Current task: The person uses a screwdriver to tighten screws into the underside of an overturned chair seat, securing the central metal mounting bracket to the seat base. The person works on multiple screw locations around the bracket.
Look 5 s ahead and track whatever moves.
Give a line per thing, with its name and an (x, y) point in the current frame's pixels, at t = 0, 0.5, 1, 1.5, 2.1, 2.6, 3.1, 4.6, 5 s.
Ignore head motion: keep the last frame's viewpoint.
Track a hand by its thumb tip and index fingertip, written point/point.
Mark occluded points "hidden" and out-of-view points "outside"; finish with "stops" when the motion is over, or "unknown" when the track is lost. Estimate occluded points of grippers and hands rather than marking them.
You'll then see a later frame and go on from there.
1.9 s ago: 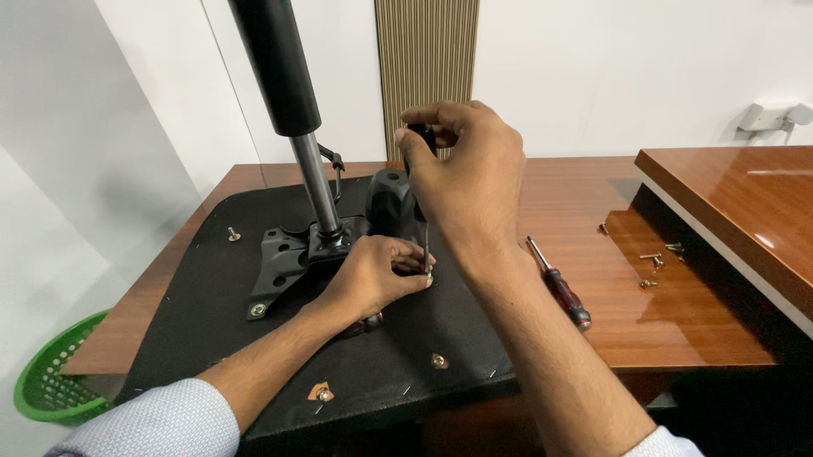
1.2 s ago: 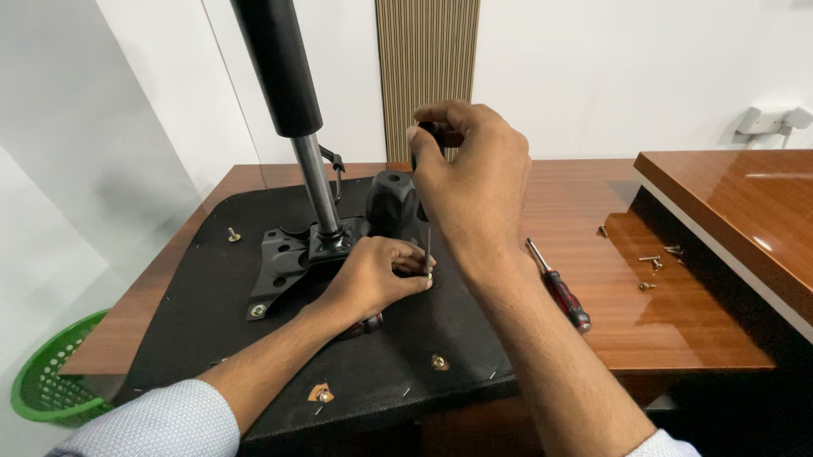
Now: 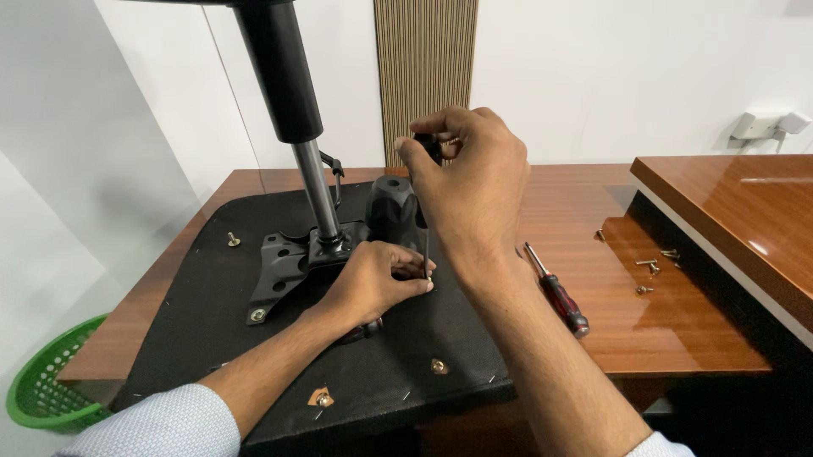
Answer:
right hand: (408, 143)/(424, 138) (409, 138)/(427, 135) (424, 141)/(421, 132) (429, 136)/(426, 124) (426, 136)/(432, 117) (419, 135)/(427, 129) (409, 140)/(425, 136) (399, 142)/(417, 134) (409, 139)/(425, 132)

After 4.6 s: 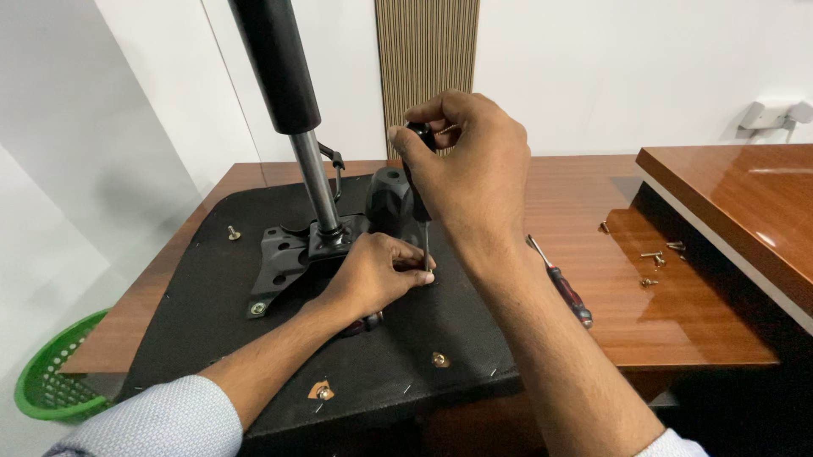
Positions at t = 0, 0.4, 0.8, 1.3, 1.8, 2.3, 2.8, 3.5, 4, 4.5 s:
right hand: (399, 132)/(417, 123) (409, 128)/(426, 120) (419, 131)/(422, 112) (425, 127)/(428, 106) (424, 127)/(433, 112) (420, 124)/(431, 108) (422, 126)/(423, 115) (425, 129)/(431, 124) stops

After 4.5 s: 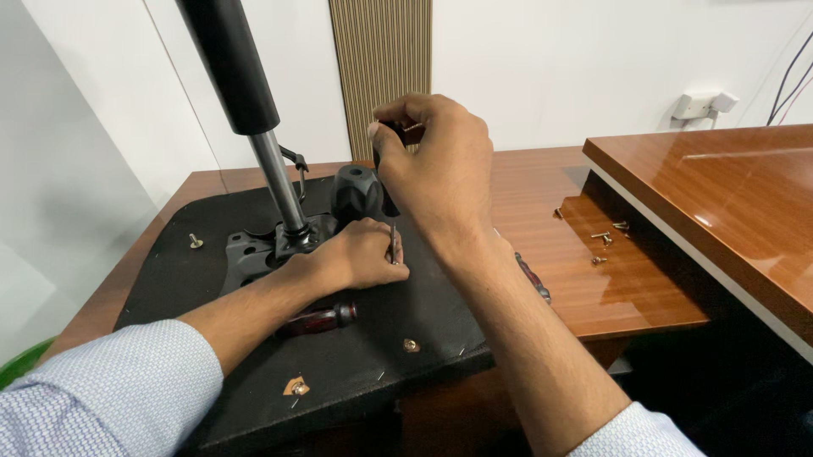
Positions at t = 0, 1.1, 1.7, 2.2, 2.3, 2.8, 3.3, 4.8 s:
black-handled screwdriver: (390, 197) (380, 198) (383, 197) (386, 196) (387, 197) (386, 200) (386, 198) (435, 196)
left hand: (403, 270)/(393, 263) (403, 275)/(392, 267) (400, 275)/(390, 271) (398, 276)/(395, 266) (399, 276)/(393, 268) (401, 278)/(395, 269) (403, 273)/(396, 273) (414, 277)/(414, 267)
right hand: (381, 128)/(384, 117) (362, 127)/(366, 116) (370, 128)/(371, 117) (378, 125)/(375, 113) (381, 124)/(375, 115) (375, 129)/(374, 121) (375, 132)/(376, 114) (435, 125)/(440, 108)

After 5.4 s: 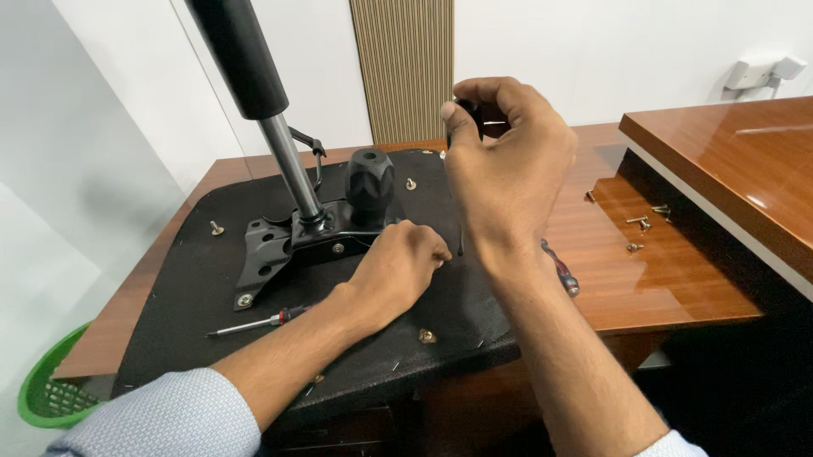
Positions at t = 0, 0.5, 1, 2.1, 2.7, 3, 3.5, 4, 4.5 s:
black-handled screwdriver: (457, 184) (443, 182) (300, 195) (198, 229) (188, 234) (180, 238) (187, 235) (183, 236) (172, 233)
left hand: (436, 256)/(443, 254) (346, 242)/(346, 235) (220, 284)/(233, 270) (235, 294)/(237, 283) (243, 298)/(235, 285) (242, 298)/(235, 288) (242, 297)/(235, 283) stops
right hand: (457, 109)/(462, 96) (443, 99)/(450, 87) (287, 118)/(296, 94) (165, 172)/(158, 153) (115, 176)/(139, 148) (105, 181)/(109, 157) (121, 180)/(142, 159) (128, 179)/(141, 159) (132, 172)/(124, 150)

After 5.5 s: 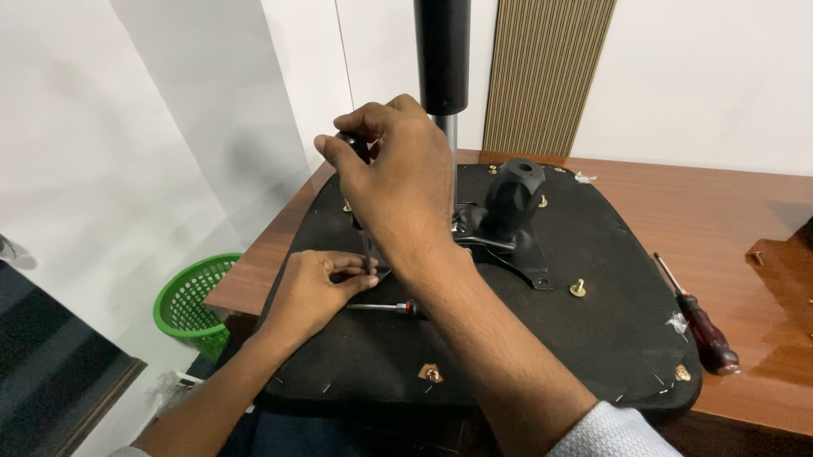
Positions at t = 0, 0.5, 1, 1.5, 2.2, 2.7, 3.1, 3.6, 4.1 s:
left hand: (374, 279)/(372, 265) (372, 281)/(375, 266) (373, 282)/(372, 268) (374, 280)/(372, 264) (373, 283)/(372, 269) (361, 279)/(371, 268) (354, 269)/(358, 270) (348, 259)/(362, 265) (340, 268)/(360, 265)
right hand: (327, 147)/(349, 136) (318, 145)/(345, 136) (340, 147)/(348, 133) (346, 142)/(345, 124) (316, 151)/(335, 139) (326, 148)/(338, 141) (348, 143)/(345, 125) (337, 143)/(341, 117) (325, 151)/(341, 140)

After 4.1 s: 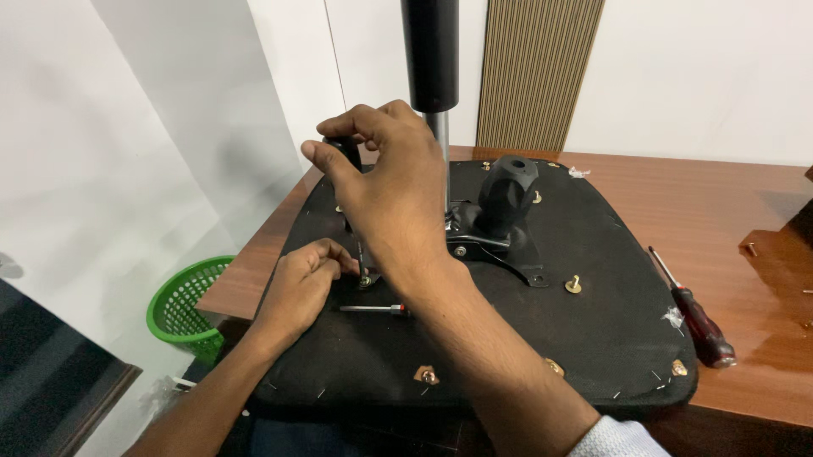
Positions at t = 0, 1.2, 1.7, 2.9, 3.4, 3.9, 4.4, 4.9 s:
left hand: (333, 269)/(353, 266) (343, 271)/(350, 279) (345, 270)/(352, 276) (345, 269)/(355, 274) (344, 271)/(354, 275) (338, 267)/(350, 276) (331, 268)/(343, 285) (368, 283)/(373, 258)
right hand: (312, 151)/(329, 140) (308, 153)/(334, 140) (320, 150)/(340, 135) (341, 144)/(340, 129) (336, 143)/(341, 121) (322, 144)/(327, 130) (309, 141)/(334, 133) (310, 142)/(336, 130)

